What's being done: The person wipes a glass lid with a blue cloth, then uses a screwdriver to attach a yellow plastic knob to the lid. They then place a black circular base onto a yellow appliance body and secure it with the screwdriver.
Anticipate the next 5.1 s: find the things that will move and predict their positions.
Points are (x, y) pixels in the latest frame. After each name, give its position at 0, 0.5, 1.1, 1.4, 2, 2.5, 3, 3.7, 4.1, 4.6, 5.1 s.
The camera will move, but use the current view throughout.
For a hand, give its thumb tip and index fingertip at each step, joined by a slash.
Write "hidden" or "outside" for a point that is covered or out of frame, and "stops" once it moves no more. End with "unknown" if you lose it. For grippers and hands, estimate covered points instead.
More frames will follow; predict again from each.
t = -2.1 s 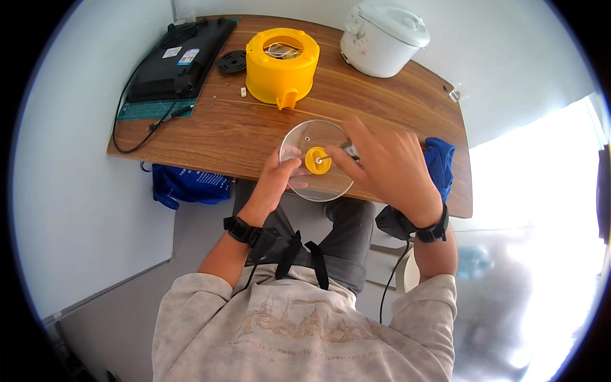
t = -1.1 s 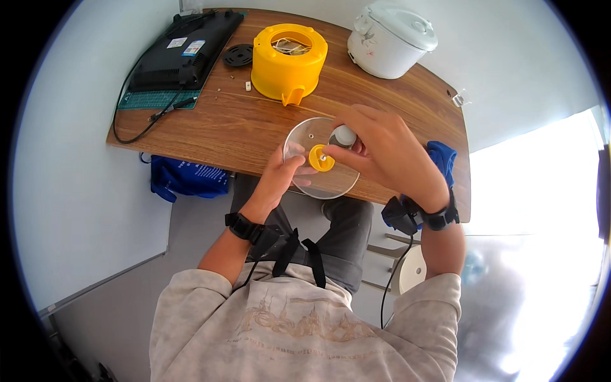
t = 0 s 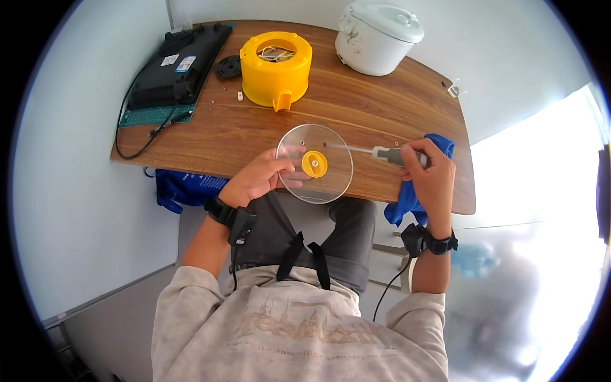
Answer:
glass lid with yellow knob: (314, 163) (314, 149) (317, 155) (318, 155) (318, 154) (312, 152) (314, 143) (319, 160) (320, 163) (318, 153) (316, 147)
gray-handled screwdriver: (378, 153) (376, 180) (364, 171) (360, 169) (358, 165) (336, 196) (345, 190) (372, 179) (372, 179) (358, 184) (334, 201)
left hand: (293, 167)/(304, 149) (298, 148)/(306, 134) (303, 152)/(309, 140) (304, 152)/(310, 142) (304, 152)/(309, 141) (301, 156)/(302, 141) (302, 151)/(302, 129) (301, 162)/(308, 144) (304, 165)/(311, 148) (305, 160)/(308, 138) (300, 163)/(306, 141)
right hand: (404, 150)/(405, 151) (386, 198)/(376, 182) (371, 183)/(370, 171) (368, 181)/(365, 170) (374, 178)/(365, 164) (331, 203)/(338, 188) (340, 201)/(343, 188) (385, 190)/(381, 172) (388, 191)/(380, 171) (363, 197)/(364, 182) (333, 199)/(324, 209)

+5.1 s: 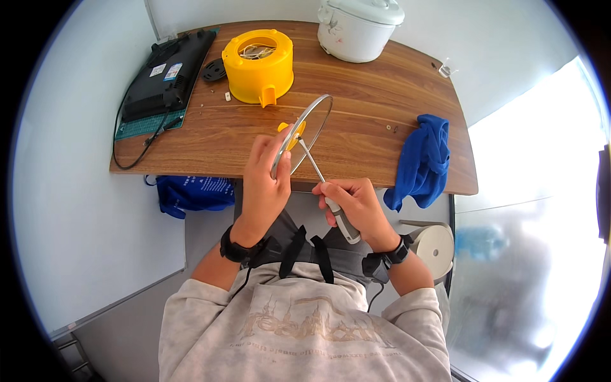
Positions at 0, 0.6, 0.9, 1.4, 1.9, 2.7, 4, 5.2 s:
glass lid with yellow knob: (301, 137) (298, 143) (301, 146) (305, 148) (303, 146) (302, 143) (304, 147) (305, 154)
gray-handled screwdriver: (326, 189) (357, 166) (356, 161) (359, 161) (343, 177) (330, 191) (355, 165) (334, 191)
right hand: (324, 187)/(316, 198) (366, 174)/(360, 158) (372, 171)/(362, 153) (377, 173)/(367, 154) (346, 187)/(348, 183) (331, 198)/(331, 196) (371, 177)/(363, 157) (333, 198)/(334, 197)

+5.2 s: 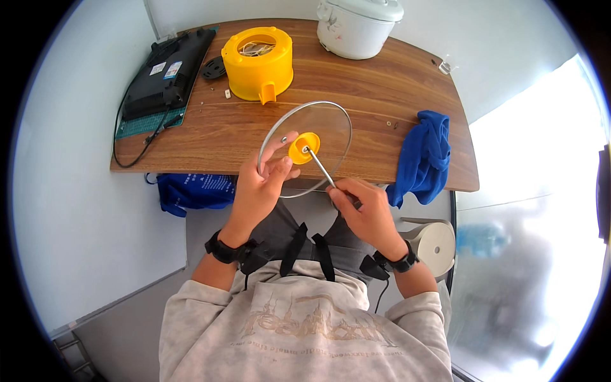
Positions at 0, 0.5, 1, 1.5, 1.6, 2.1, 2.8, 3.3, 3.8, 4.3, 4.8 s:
glass lid with yellow knob: (305, 149) (307, 150) (309, 153) (312, 156) (314, 160) (316, 175) (304, 159) (302, 155) (305, 151) (297, 149) (296, 146)
gray-handled screwdriver: (334, 186) (359, 168) (361, 167) (364, 168) (366, 171) (364, 179) (339, 180) (328, 186) (334, 201) (349, 191) (359, 185)
left hand: (289, 159)/(290, 134) (291, 158)/(296, 136) (292, 160)/(295, 139) (297, 164)/(301, 143) (299, 168)/(303, 145) (298, 179)/(306, 154) (284, 169)/(292, 141) (285, 170)/(287, 145) (287, 162)/(290, 136) (283, 152)/(285, 132) (278, 133)/(283, 127)
right hand: (333, 193)/(334, 192) (373, 178)/(365, 164) (375, 178)/(368, 159) (377, 179)/(372, 163) (378, 180)/(374, 165) (373, 187)/(372, 181) (351, 192)/(348, 190) (330, 193)/(329, 200) (332, 188)/(327, 212) (354, 182)/(343, 199) (364, 179)/(348, 187)

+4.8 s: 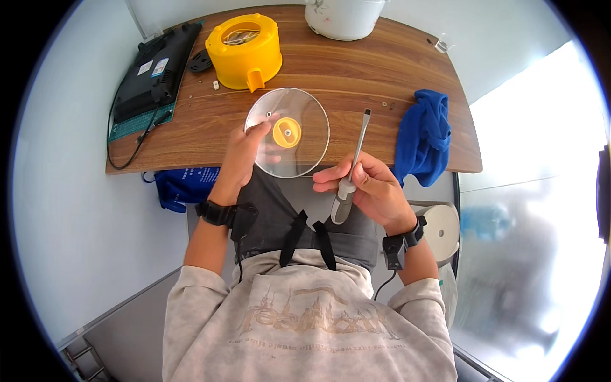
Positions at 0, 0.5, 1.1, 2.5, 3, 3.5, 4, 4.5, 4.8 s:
glass lid with yellow knob: (287, 133) (300, 126) (303, 125) (301, 129) stops
gray-handled screwdriver: (352, 170) (362, 162) (362, 162) (342, 151) (346, 147) (345, 142) (333, 131) (335, 147) (332, 157)
left hand: (267, 121)/(274, 114) (273, 108)/(285, 107) (276, 108)/(288, 107) (272, 115)/(287, 115) (273, 116)/(287, 116) (274, 117)/(288, 117) (290, 136)/(289, 118) (291, 137)/(291, 119) (289, 140)/(287, 122)
right hand: (358, 163)/(341, 172) (367, 159)/(356, 164) (369, 157)/(358, 158) (350, 161)/(352, 150) (353, 158)/(351, 145) (358, 154)/(352, 142) (362, 140)/(355, 133) (352, 164)/(353, 156) (336, 169)/(344, 169)

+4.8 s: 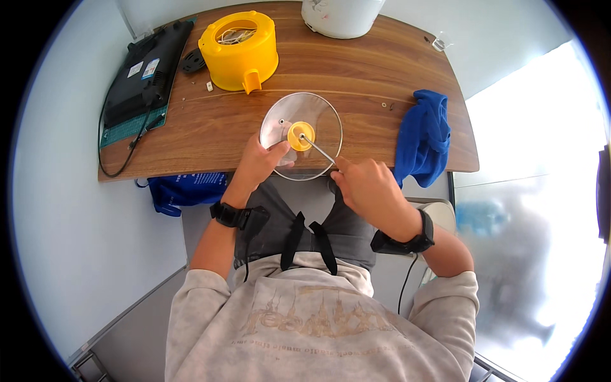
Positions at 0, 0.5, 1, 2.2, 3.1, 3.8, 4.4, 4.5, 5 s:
glass lid with yellow knob: (301, 137) (305, 138) (328, 158) (336, 151) (355, 64) stops
gray-handled screwdriver: (334, 162) (343, 173) (390, 160) (373, 160) (408, 199) (399, 191) (368, 117) (365, 109) (358, 111)
left hand: (288, 144)/(285, 124) (292, 146)/(290, 125) (281, 165)/(307, 135) (322, 147)/(328, 133) (353, 55)/(355, 51) (355, 63)/(360, 58) (201, 103)/(205, 99) (206, 97)/(212, 96) (267, 79)/(263, 74)
right hand: (338, 175)/(346, 174) (345, 184)/(348, 173) (362, 163)/(362, 152) (356, 161)/(352, 154) (398, 206)/(406, 192) (394, 203)/(400, 188) (376, 135)/(380, 122) (372, 126)/(376, 114) (366, 128)/(370, 115)

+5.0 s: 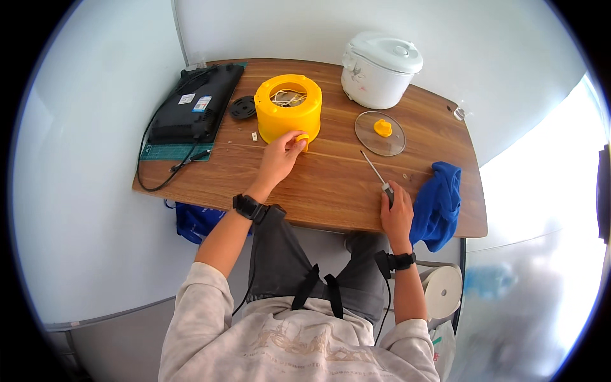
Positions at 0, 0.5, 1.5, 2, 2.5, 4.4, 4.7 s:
gray-handled screwdriver: (381, 180) (393, 178) (393, 178) (395, 179) (394, 179) (388, 180) (387, 179)
yellow appliance body: (288, 110) (315, 144) (342, 173) stops
black circular base: (243, 107) (243, 107) (243, 107) (249, 106) (245, 106) (354, 161) (353, 160)
left hand: (307, 142)/(303, 136) (298, 182)/(304, 178) (281, 176)/(291, 165) (258, 112)/(243, 97) (252, 115)/(247, 105) (351, 184)/(349, 154) (351, 181)/(354, 154)

